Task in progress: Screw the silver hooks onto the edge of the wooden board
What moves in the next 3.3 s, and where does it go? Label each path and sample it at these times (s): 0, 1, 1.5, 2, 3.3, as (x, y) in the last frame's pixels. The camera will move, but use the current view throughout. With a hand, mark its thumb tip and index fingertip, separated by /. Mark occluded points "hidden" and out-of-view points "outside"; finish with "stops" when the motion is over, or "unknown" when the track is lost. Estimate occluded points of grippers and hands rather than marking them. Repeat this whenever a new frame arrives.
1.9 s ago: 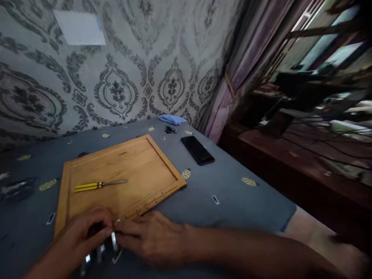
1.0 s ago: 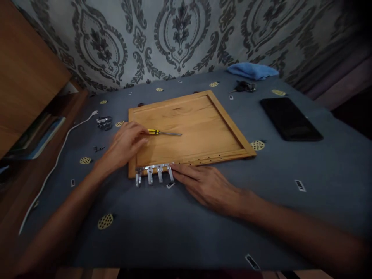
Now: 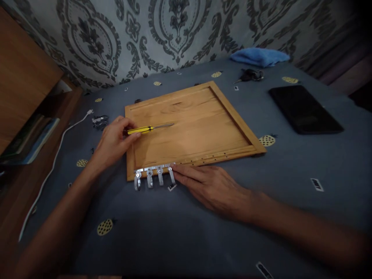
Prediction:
yellow-handled screwdriver: (149, 129) (148, 149) (152, 150) (157, 152) (169, 149)
left hand: (140, 133)/(137, 131) (148, 142)/(145, 131) (152, 146)/(150, 134) (153, 151)/(165, 130) (166, 151)/(176, 116)

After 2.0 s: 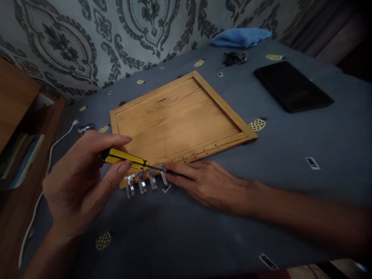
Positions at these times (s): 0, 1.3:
yellow-handled screwdriver: (131, 160) (145, 155)
left hand: (130, 160)/(132, 137) (145, 156)/(141, 120)

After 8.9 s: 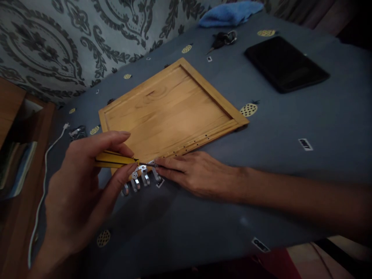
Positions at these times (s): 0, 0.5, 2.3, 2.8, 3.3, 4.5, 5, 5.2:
yellow-handled screwdriver: (123, 161) (121, 161) hidden hidden (120, 159) (121, 160) (106, 158) (115, 161)

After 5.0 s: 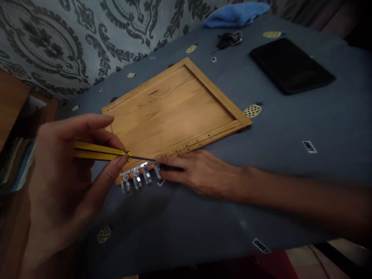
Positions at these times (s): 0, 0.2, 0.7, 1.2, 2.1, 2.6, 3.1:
yellow-handled screwdriver: (111, 153) (119, 157) (126, 159) (126, 160) (123, 157) (126, 161) (126, 156)
left hand: (125, 159)/(111, 115) (129, 161)/(118, 120) (134, 165)/(130, 124) (136, 166)/(128, 116) (135, 162)/(121, 114) (132, 165)/(126, 124) (139, 161)/(110, 107)

